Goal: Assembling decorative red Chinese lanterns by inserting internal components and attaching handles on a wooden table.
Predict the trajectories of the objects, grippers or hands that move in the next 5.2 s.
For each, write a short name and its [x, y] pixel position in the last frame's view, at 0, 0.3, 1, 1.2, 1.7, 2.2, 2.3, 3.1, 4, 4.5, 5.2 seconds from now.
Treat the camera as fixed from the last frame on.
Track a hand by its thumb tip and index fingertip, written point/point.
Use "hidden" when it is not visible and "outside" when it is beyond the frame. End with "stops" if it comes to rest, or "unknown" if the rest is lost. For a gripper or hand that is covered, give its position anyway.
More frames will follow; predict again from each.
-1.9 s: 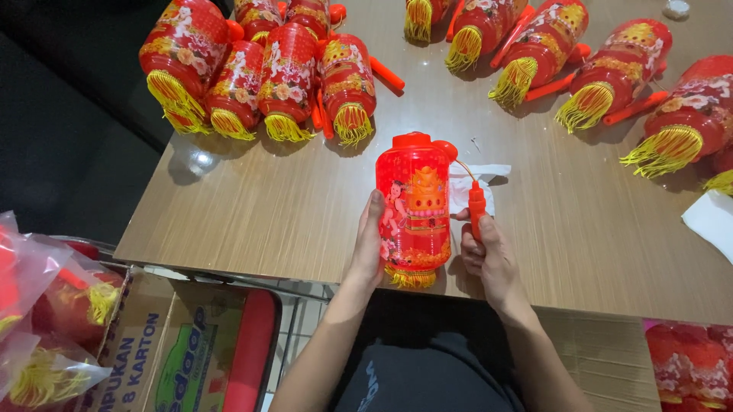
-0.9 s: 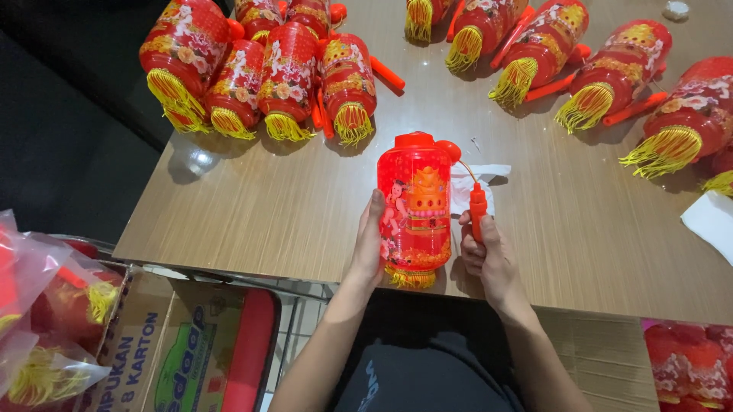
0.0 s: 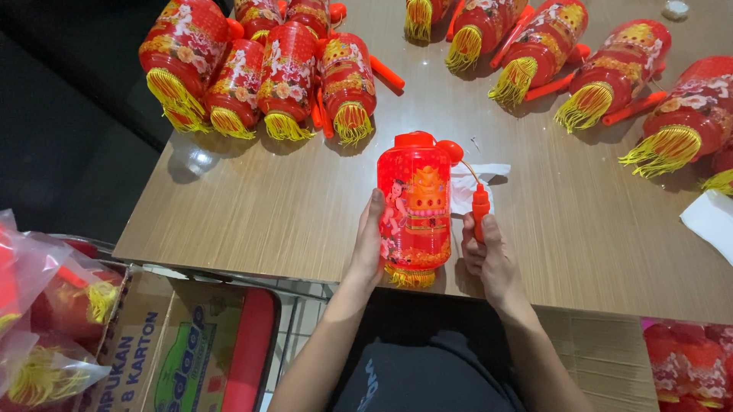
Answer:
red lantern with yellow tassel: [413, 207] [414, 208] [377, 196] [356, 191] [353, 184] stops
red plastic handle tube: [481, 216] [483, 217] [481, 217] [490, 205] [482, 219] [477, 226] [478, 228] [477, 224] stops
left hand: [382, 193]/[396, 180] [383, 193]/[397, 179] [380, 237]/[374, 166] [361, 224]/[373, 164] [450, 240]/[454, 199] [460, 235]/[450, 213] [460, 239]/[447, 216] [455, 234]/[442, 213] [456, 237]/[436, 222] stops
right hand: [491, 216]/[461, 230] [491, 215]/[464, 232] [467, 231]/[467, 202] [484, 211]/[480, 188] [485, 224]/[475, 209] [482, 230]/[472, 214] [480, 234]/[473, 216] [471, 235]/[469, 201] [472, 237]/[470, 217] [482, 232]/[467, 202] [476, 225]/[471, 218]

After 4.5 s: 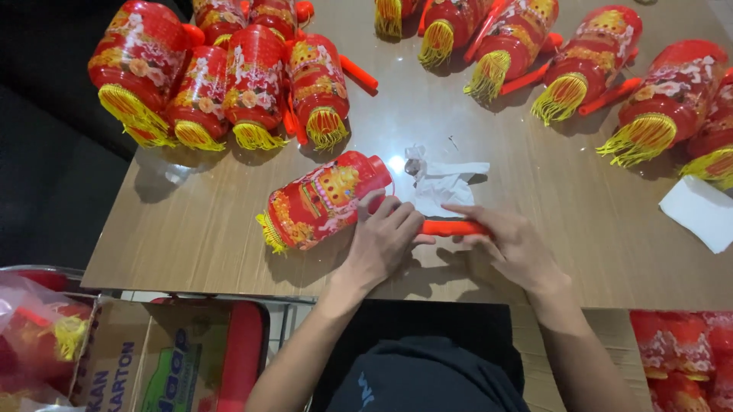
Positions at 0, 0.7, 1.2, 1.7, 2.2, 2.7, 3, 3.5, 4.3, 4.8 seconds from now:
red plastic handle tube: [456, 229] [453, 230] [452, 228] [455, 230] [451, 227] [455, 228] [456, 228] [456, 229] [460, 226] [424, 220]
left hand: [436, 242]/[415, 225] [438, 245]/[416, 228] [434, 242]/[414, 224] [434, 244]/[415, 226] [432, 242]/[415, 226] [431, 244]/[413, 225] [431, 243]/[413, 225] [424, 240]/[410, 223] [438, 247]/[440, 211] [400, 222]/[405, 208]
right hand: [464, 239]/[448, 207] [457, 231]/[452, 223] [461, 230]/[452, 216] [453, 240]/[450, 218] [460, 234]/[456, 221] [458, 236]/[456, 218] [456, 239]/[459, 217] [466, 229]/[471, 236] [460, 236]/[485, 210] [451, 230]/[446, 213]

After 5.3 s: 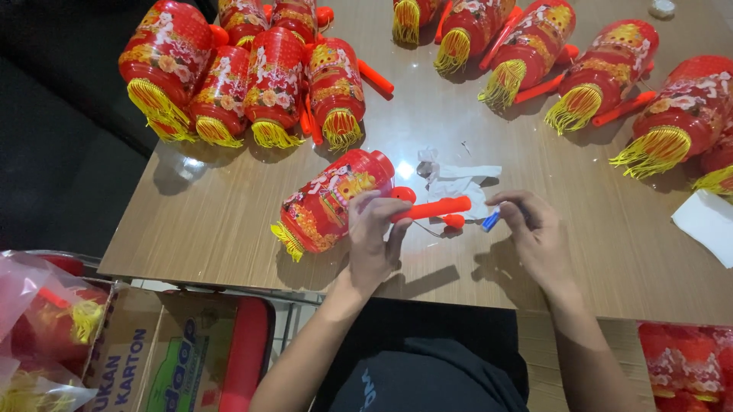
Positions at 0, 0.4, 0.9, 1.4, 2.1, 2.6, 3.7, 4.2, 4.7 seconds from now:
red plastic handle tube: [434, 209] [435, 213] [437, 214] [473, 236] [501, 211] [486, 224] [483, 230] stops
blue and white battery: [490, 222] [478, 242] [466, 244] stops
blue and white battery: hidden [500, 220] [493, 236] [490, 238] stops
left hand: [411, 218]/[409, 204] [420, 218]/[417, 205] [421, 221]/[415, 208] [449, 242]/[443, 229] [444, 231]/[451, 210] [436, 224]/[443, 205] [435, 229]/[442, 210] [438, 230]/[444, 209] [443, 236]/[448, 213]
right hand: [504, 199]/[490, 200] [478, 225]/[480, 210] [491, 244]/[480, 225] [474, 250]/[472, 219] [499, 222]/[495, 198] [478, 232]/[484, 218] [476, 237]/[477, 221] [468, 247]/[488, 229] [464, 249]/[474, 214]

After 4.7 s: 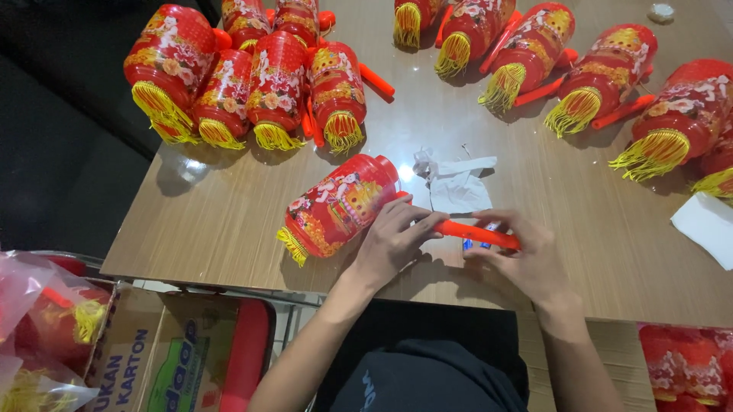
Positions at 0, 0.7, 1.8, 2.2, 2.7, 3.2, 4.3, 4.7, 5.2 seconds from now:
red lantern with yellow tassel: [339, 206] [339, 206] [339, 206] [339, 206] [353, 194] [436, 98] [460, 87] [459, 80] [459, 80]
red plastic handle tube: [481, 236] [477, 234] [479, 241] [482, 237] [491, 213] [480, 109] [481, 123] [482, 114] [482, 114]
red lantern with tassel and handle: [338, 94] [338, 94] [338, 94] [338, 94] [338, 94] [338, 94] [338, 94] [339, 79] [337, 84]
left hand: [444, 236]/[449, 214] [438, 232]/[446, 211] [438, 236]/[453, 221] [432, 235]/[441, 222] [345, 238]/[330, 169] [445, 100]/[404, 82] [455, 63]/[420, 51] [376, 92]/[332, 63] [358, 90]/[324, 66]
right hand: [465, 250]/[474, 215] [482, 233]/[478, 235] [489, 229]/[487, 267] [473, 245]/[477, 228] [525, 213]/[491, 209] [472, 127]/[488, 114] [486, 110]/[495, 103] [392, 96]/[393, 88] [366, 109]/[367, 96]

